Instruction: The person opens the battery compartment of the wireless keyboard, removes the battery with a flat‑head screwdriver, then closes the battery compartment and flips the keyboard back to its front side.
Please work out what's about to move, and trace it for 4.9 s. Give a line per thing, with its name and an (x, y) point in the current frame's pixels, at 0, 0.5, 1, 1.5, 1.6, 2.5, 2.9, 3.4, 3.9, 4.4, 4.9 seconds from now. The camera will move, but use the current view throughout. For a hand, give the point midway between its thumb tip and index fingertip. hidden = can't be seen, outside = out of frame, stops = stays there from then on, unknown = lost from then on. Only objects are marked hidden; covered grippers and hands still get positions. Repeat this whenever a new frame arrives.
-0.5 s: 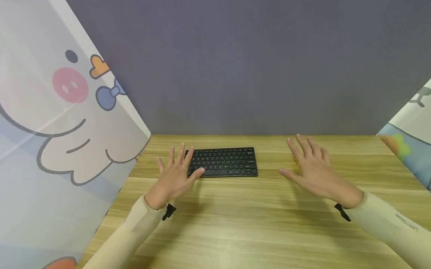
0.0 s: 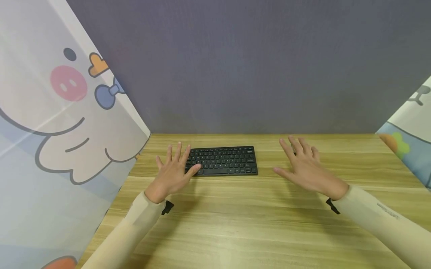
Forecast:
black wireless keyboard: (221, 161) (221, 161) (221, 161) (221, 161) (221, 161) (219, 161) (217, 157) (217, 151) (212, 148) (207, 143) (208, 142)
left hand: (193, 156) (190, 157) (187, 161) (183, 158) (182, 158) (180, 163) (175, 164) (178, 164) (181, 162) (189, 158) (200, 156)

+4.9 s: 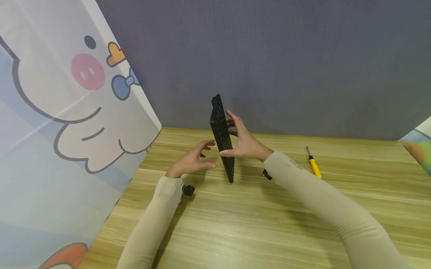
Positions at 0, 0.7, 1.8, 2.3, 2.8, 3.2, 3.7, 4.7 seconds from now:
black wireless keyboard: (223, 140) (234, 139) (261, 144) (262, 152) (259, 160) (257, 165) stops
black battery cover: hidden hidden (278, 110) (284, 128) (282, 144) (280, 153) stops
left hand: (213, 154) (230, 152) (241, 162) (236, 164) (234, 165) (233, 166) (232, 165) (226, 162)
right hand: (224, 131) (238, 124) (283, 129) (295, 145) (293, 163) (288, 171) (289, 174) (281, 156)

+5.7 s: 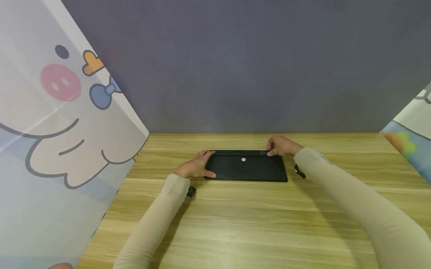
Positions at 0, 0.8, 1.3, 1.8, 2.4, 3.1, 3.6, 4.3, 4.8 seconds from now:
yellow-handled screwdriver: (301, 162) (301, 162) (301, 162) (301, 162) (300, 163) (301, 156) (289, 150) (283, 146) (277, 145)
black battery cover: (268, 152) (264, 144) stops
right hand: (270, 155) (267, 146) (266, 146) (274, 140) (300, 164) (310, 162) (303, 155) (294, 143) (284, 140)

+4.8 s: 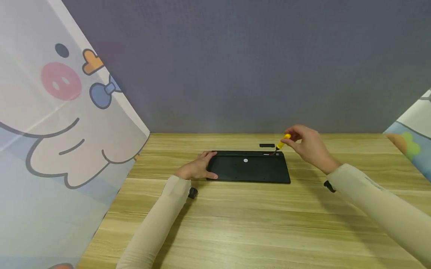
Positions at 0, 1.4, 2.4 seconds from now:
yellow-handled screwdriver: (281, 144) (287, 141) (293, 143)
right hand: (287, 139) (297, 134) (305, 137)

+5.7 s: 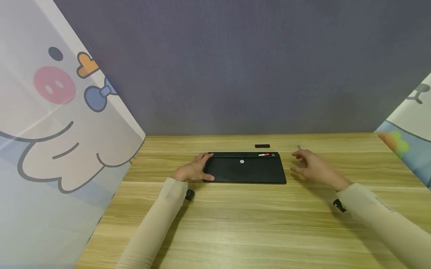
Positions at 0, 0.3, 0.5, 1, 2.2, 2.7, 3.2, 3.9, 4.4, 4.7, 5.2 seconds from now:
red and white battery: (264, 155) (264, 155) (264, 155) (264, 155) hidden hidden (265, 153) (264, 151) (264, 148) (255, 140) (215, 143)
left hand: (213, 167) (213, 167) (214, 167) (252, 163) (270, 160) (269, 159) (271, 157) (268, 157) (266, 149) (257, 142) (215, 143)
right hand: (295, 164) (281, 168) stops

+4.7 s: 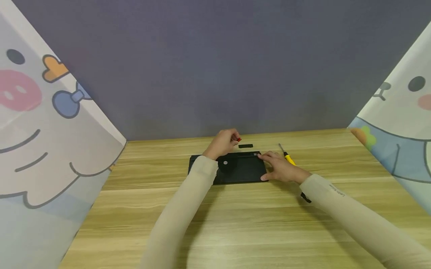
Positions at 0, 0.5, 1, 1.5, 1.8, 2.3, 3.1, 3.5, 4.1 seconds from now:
red and white battery: (237, 140) (197, 146) (191, 150) stops
left hand: (239, 142) (198, 145) (189, 152) (190, 149) (189, 143) (190, 159) (193, 171) (193, 171) unknown
right hand: (261, 168) (261, 168) (261, 168) (261, 168) (261, 168) (261, 168) (256, 156) (249, 145) (249, 146)

